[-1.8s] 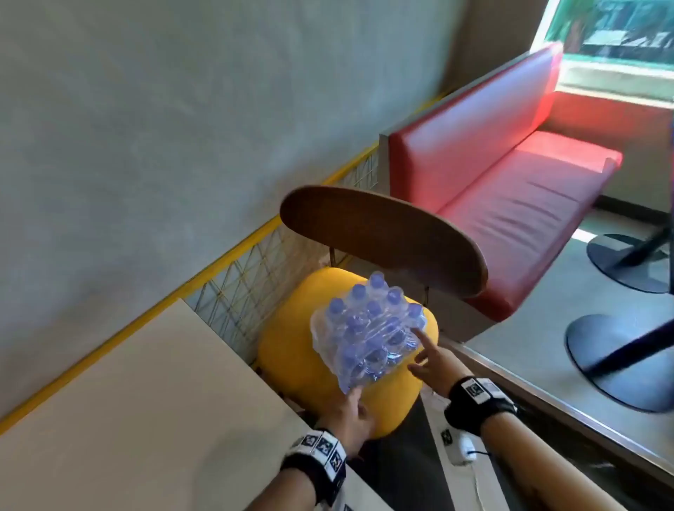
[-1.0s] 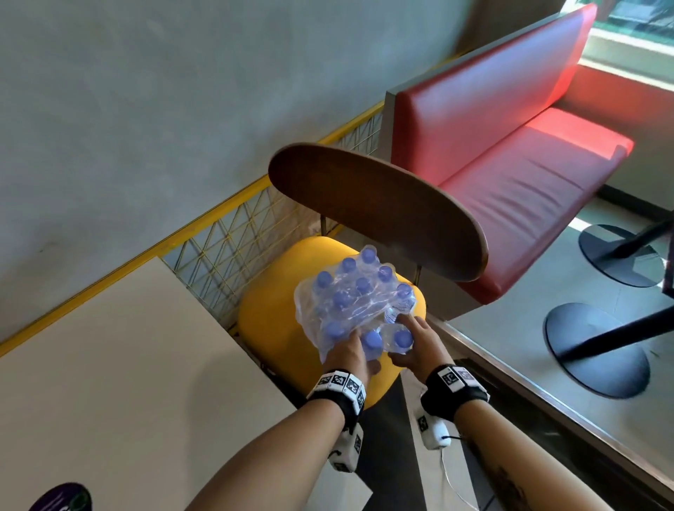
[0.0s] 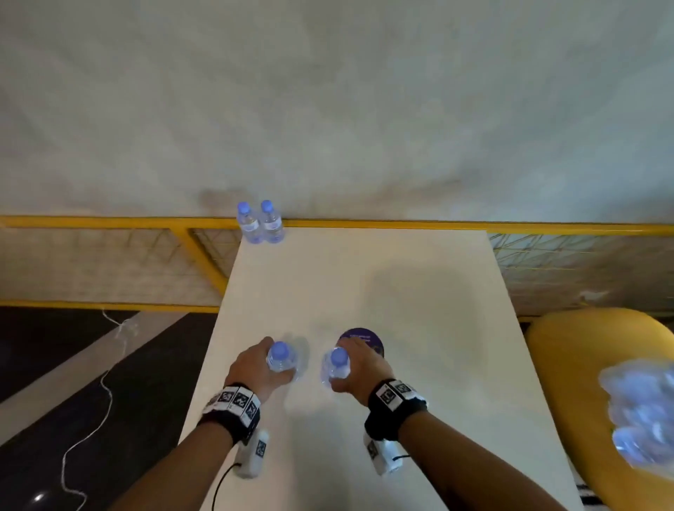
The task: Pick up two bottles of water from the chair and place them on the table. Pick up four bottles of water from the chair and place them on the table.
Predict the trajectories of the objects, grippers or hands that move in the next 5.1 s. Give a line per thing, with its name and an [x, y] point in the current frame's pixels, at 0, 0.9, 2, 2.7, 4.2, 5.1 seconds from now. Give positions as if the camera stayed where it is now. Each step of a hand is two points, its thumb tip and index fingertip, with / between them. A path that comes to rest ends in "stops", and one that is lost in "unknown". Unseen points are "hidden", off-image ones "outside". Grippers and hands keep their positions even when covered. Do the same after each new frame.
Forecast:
small water bottle with blue cap: [282, 357] [259, 341] hidden hidden [262, 338] [262, 338]
small water bottle with blue cap: [336, 365] [291, 343] hidden hidden [291, 342] [291, 342]
small water bottle with blue cap: outside outside outside [668, 426] [250, 392] [258, 368]
small water bottle with blue cap: outside outside outside outside [309, 392] [287, 373]
left hand: [299, 376]/[278, 363] [270, 360]/[250, 323] outside outside/[624, 423] [270, 412]/[257, 387] [263, 384]/[263, 374]
right hand: [328, 384]/[336, 351] [284, 365]/[296, 332] outside outside [295, 421]/[309, 392] [271, 392]/[286, 371]

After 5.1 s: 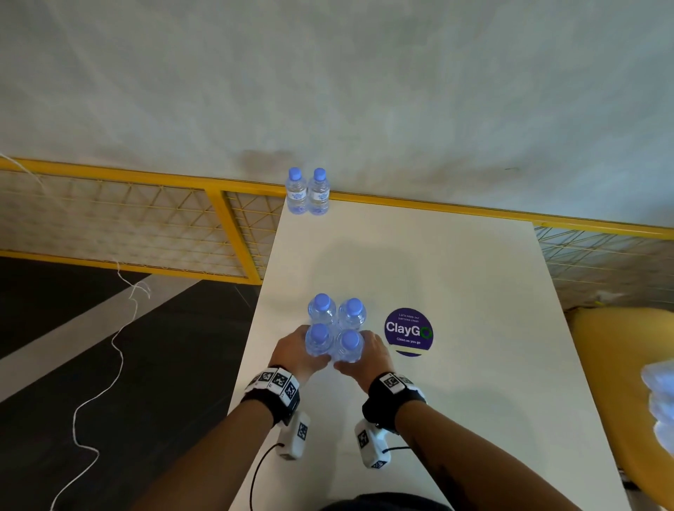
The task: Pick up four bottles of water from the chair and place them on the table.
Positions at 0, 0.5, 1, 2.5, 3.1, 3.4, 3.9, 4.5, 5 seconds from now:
small water bottle with blue cap: hidden hidden hidden outside [406, 322] [389, 319] [384, 318] [380, 316] [373, 319]
small water bottle with blue cap: hidden hidden hidden outside [455, 377] [400, 358] [387, 352] [385, 353] [396, 359]
left hand: [327, 355]/[326, 346] [372, 412]/[360, 409] [658, 487]/[637, 466] outside [420, 340]/[413, 323] [394, 338]/[395, 314] [383, 333]/[383, 314] [382, 323]/[377, 310] [544, 374]/[538, 359]
right hand: [333, 364]/[346, 345] [399, 402]/[408, 378] [662, 475]/[671, 477] outside [443, 394]/[453, 364] [391, 379]/[398, 344] [381, 372]/[392, 332] [381, 372]/[387, 335] [532, 416]/[536, 402]

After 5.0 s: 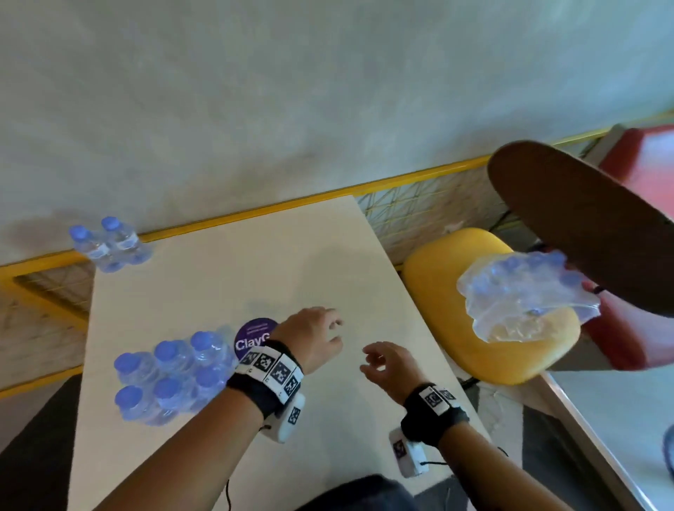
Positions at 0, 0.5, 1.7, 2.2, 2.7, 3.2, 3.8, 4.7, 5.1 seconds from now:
small water bottle with blue cap: hidden hidden [551, 308] [377, 320] [251, 337] [239, 337] [238, 342] [265, 338] hidden
small water bottle with blue cap: hidden hidden [573, 313] [451, 347] [274, 373] [242, 370] [246, 373] [260, 376] [260, 376]
left hand: [340, 337]/[341, 324] [544, 363]/[529, 336] [558, 327]/[542, 306] [390, 341]/[364, 325] [261, 346]/[246, 338] [251, 345]/[232, 342] [250, 349]/[224, 346] [500, 363]/[483, 352] [548, 325]/[538, 324]
right hand: [362, 371]/[366, 357] [554, 331]/[567, 321] [553, 329]/[564, 329] [435, 374]/[434, 351] [274, 400]/[273, 371] [254, 386]/[257, 371] [247, 398]/[257, 347] [533, 334]/[534, 331] [543, 308]/[555, 307]

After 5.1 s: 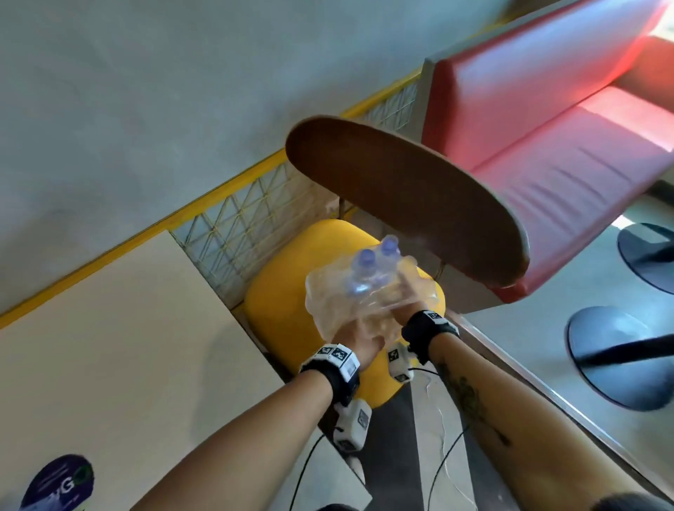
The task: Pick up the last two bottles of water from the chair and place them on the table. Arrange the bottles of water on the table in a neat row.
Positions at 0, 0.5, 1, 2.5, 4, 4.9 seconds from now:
small water bottle with blue cap: [363, 271] [365, 286] [366, 302] outside outside outside
small water bottle with blue cap: [388, 256] [383, 261] [379, 266] outside outside outside

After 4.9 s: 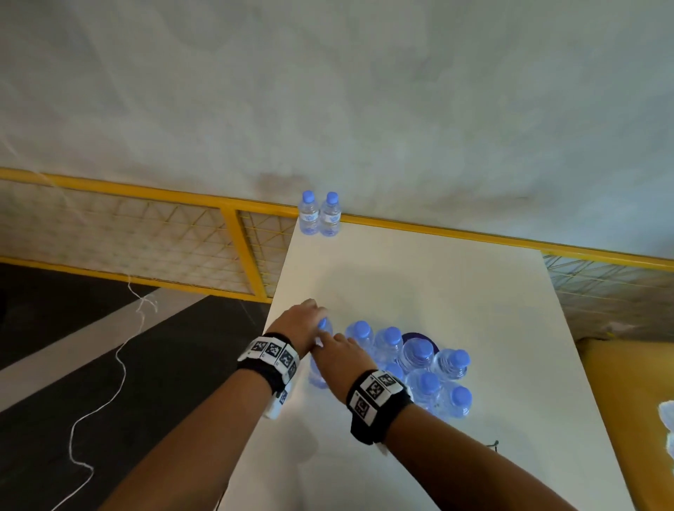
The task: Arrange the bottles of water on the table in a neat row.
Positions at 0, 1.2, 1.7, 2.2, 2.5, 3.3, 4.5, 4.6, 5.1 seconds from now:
small water bottle with blue cap: [323, 330] [304, 238] [305, 233] [302, 226] stops
small water bottle with blue cap: [360, 336] [360, 336] [360, 336] [360, 336] [360, 336] [357, 293] [351, 211] stops
small water bottle with blue cap: [319, 369] [325, 242] [323, 233] stops
small water bottle with blue cap: [353, 367] [353, 367] [353, 367] [353, 367] [353, 367] [352, 331] [348, 238] stops
left hand: [314, 332]/[318, 327] [299, 223]/[303, 222] [298, 221]/[308, 211] [305, 237]/[305, 210] [349, 319]/[357, 297] [362, 285]/[361, 278] [350, 209]/[352, 212] [349, 209]/[351, 212] [352, 210]/[353, 203]
right hand: [332, 362]/[319, 349] [330, 225]/[329, 220] [326, 217]/[329, 210] [331, 250]/[337, 234] [351, 336]/[348, 325] [356, 323]/[356, 320] [350, 221]/[351, 220] [349, 223]/[350, 220] [356, 253]/[362, 243]

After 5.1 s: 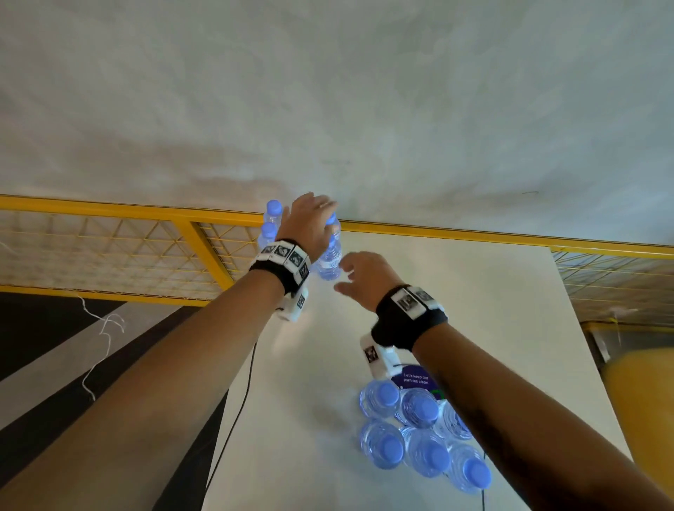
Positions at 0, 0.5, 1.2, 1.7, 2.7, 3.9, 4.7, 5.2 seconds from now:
small water bottle with blue cap: [380, 399] [391, 404] [384, 366] [367, 255] [358, 230] [368, 242] hidden hidden
small water bottle with blue cap: [382, 444] [383, 448] [387, 432] [370, 303] [357, 263] [369, 277] hidden hidden
small water bottle with blue cap: [418, 409] [418, 409] [418, 409] [418, 409] [418, 409] [427, 397] [387, 243] [383, 234]
small water bottle with blue cap: [428, 453] [428, 453] [428, 453] [428, 453] [428, 453] [420, 455] [391, 289] [380, 267]
left hand: [329, 226]/[331, 215] [396, 416]/[394, 399] [383, 353]/[380, 347] [359, 246]/[365, 241] [352, 227]/[352, 228] [421, 395]/[419, 384] [384, 236]/[388, 228] [371, 232]/[377, 236]
right hand: [337, 286]/[344, 271] [394, 459]/[384, 442] [393, 417]/[396, 413] [375, 290]/[379, 287] [356, 252]/[360, 249] [442, 453]/[429, 444] [400, 281]/[397, 277] [388, 248]/[386, 241]

